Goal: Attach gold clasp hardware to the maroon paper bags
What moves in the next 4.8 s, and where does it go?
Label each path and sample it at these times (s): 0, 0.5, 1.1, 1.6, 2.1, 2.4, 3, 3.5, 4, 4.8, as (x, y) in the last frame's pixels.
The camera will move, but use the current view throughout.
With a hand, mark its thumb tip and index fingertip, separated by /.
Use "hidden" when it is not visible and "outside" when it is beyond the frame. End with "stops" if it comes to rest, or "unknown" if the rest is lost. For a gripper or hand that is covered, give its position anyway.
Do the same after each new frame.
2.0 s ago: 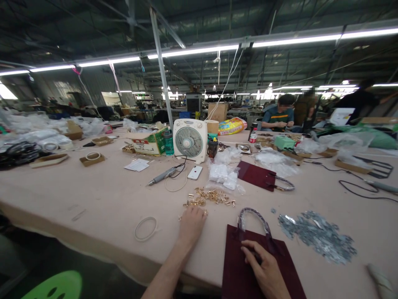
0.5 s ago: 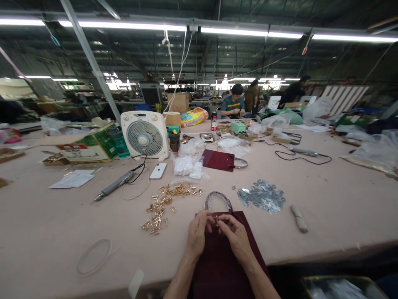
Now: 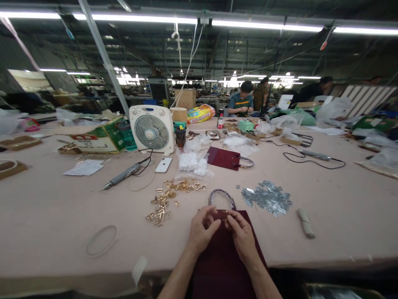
maroon bag with handle and straps: (226, 254) (225, 259) (232, 253) (236, 255) (237, 252) (235, 250) (229, 248) (233, 250) (226, 256) (237, 251)
gold clasp: (226, 216) (224, 218) (227, 216) (213, 216) (212, 213) (209, 212) (206, 215) (207, 216) hidden hidden
left hand: (218, 220)/(215, 208) (208, 224)/(205, 215) (208, 211)/(210, 212) (206, 212)/(210, 217) (206, 213)/(210, 211) (206, 214)/(211, 211) (201, 214)/(207, 217) (203, 213)/(208, 220) (198, 221)/(201, 213) (203, 224)/(205, 217)
right hand: (230, 217)/(226, 213) (226, 217)/(224, 215) (230, 212)/(227, 212) (214, 218)/(214, 218) (214, 217)/(212, 214) (211, 215)/(209, 212) (207, 223)/(206, 215) (210, 222)/(207, 214) (215, 221)/(216, 213) (171, 212)/(169, 210)

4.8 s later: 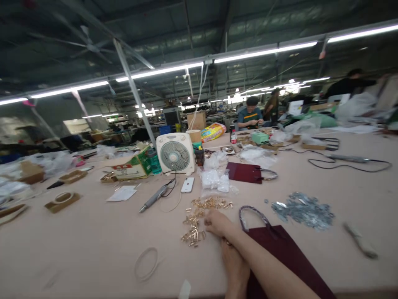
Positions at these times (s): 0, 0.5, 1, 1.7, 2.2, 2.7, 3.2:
maroon bag with handle and straps: (283, 264) (292, 279) (288, 288) (287, 291) (281, 284) (283, 285) (286, 284)
gold clasp: hidden hidden (287, 252) (288, 247) (295, 240) (291, 241) (291, 230)
left hand: (240, 240)/(240, 233) (244, 235)/(244, 233) (243, 235)/(245, 234) (238, 232)/(235, 228) (265, 227)/(270, 222) (286, 231)/(283, 229) (278, 218)/(278, 220)
right hand: (206, 230)/(204, 228) (244, 215)/(239, 213) (299, 259)/(294, 255) (287, 248)/(290, 252) (300, 241)/(297, 241) (295, 245)/(290, 244) (292, 231)/(289, 232)

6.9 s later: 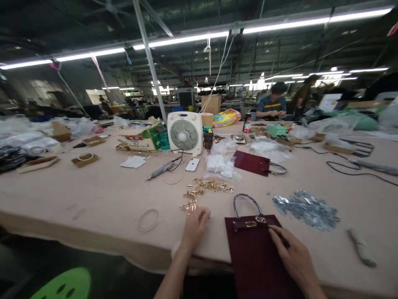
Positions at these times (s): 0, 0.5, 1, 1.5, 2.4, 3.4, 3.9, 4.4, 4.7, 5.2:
gold clasp: hidden (215, 229) (215, 229) (215, 229) (215, 229) (215, 229) (215, 229) (231, 222) (230, 224) (230, 227)
thin white tape roll: (148, 219) (148, 219) (161, 220) (199, 224) (197, 236) (168, 220) (168, 224) stops
left hand: (207, 213)/(210, 215) (185, 224)/(186, 215) (160, 231)/(165, 223) (202, 239)/(207, 230) (211, 242)/(215, 244) (178, 225)/(186, 213) (198, 227)/(197, 213) (229, 226)/(233, 223) (231, 228)/(236, 222) (229, 230)/(231, 225)

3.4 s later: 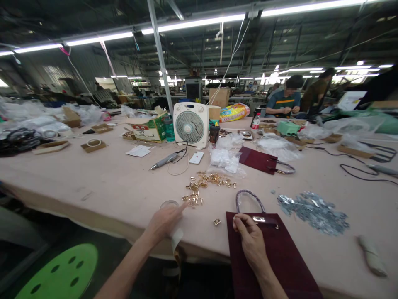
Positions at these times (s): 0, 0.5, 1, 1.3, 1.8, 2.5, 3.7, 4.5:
gold clasp: (216, 222) (216, 222) (233, 217) (231, 219) (232, 221) (228, 224) (232, 226) (232, 227)
left hand: (179, 214)/(188, 203) (200, 219)/(200, 204) (231, 221)/(236, 218) (233, 223)/(239, 218) (231, 224)/(233, 220) (230, 229)/(229, 222) (233, 230)/(229, 226) (232, 228)/(233, 222)
right hand: (236, 220)/(235, 219) (237, 219)/(235, 218) (240, 217)/(236, 217) (236, 218)/(233, 219) (236, 219)/(234, 214) (231, 221)/(226, 219) (237, 223)/(232, 224) (238, 224)/(233, 223)

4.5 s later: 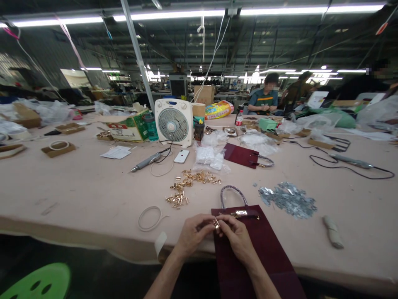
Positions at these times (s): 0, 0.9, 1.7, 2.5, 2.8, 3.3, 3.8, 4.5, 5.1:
maroon bag with handle and straps: (251, 251) (251, 251) (251, 251) (251, 251) (251, 251) (251, 251) (251, 251) (252, 254) (244, 245)
gold clasp: (216, 224) (213, 221) (212, 224) (212, 225) (217, 227) (227, 237) (236, 226) (249, 226) (239, 220)
left hand: (214, 226)/(215, 220) (213, 226)/(214, 219) (212, 226)/(215, 223) (213, 230)/(217, 222) (214, 228)/(220, 223) (217, 232)/(222, 218) (218, 234)/(223, 216) (223, 210)/(223, 205) (222, 207)/(217, 199)
right hand: (219, 222)/(215, 220) (218, 223)/(216, 223) (217, 227)/(214, 229) (217, 222)/(215, 228) (221, 219)/(212, 222) (230, 233)/(230, 233) (241, 229)/(240, 221) (248, 226)/(242, 222) (239, 221)/(236, 218)

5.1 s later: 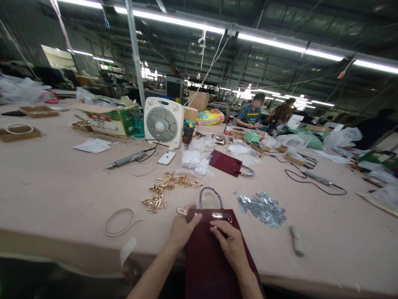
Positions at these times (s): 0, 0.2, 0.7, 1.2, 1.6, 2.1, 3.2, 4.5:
maroon bag with handle and straps: (216, 252) (217, 251) (218, 247) (218, 245) (218, 246) (218, 246) (219, 244) (220, 242)
gold clasp: (214, 227) (215, 222) (218, 212) (219, 213) (217, 213) stops
left hand: (199, 213)/(196, 204) (202, 211)/(196, 200) (201, 212)/(203, 211) (201, 211)/(206, 211) (201, 213)/(205, 211) (202, 214)/(206, 210) (201, 211)/(205, 206) (202, 210)/(204, 205)
right hand: (214, 228)/(211, 225) (223, 217)/(219, 212) (223, 211)/(221, 208) (223, 212)/(219, 210) (223, 215)/(217, 212) (222, 214)/(216, 210) (220, 216)/(213, 211) (218, 216)/(211, 211)

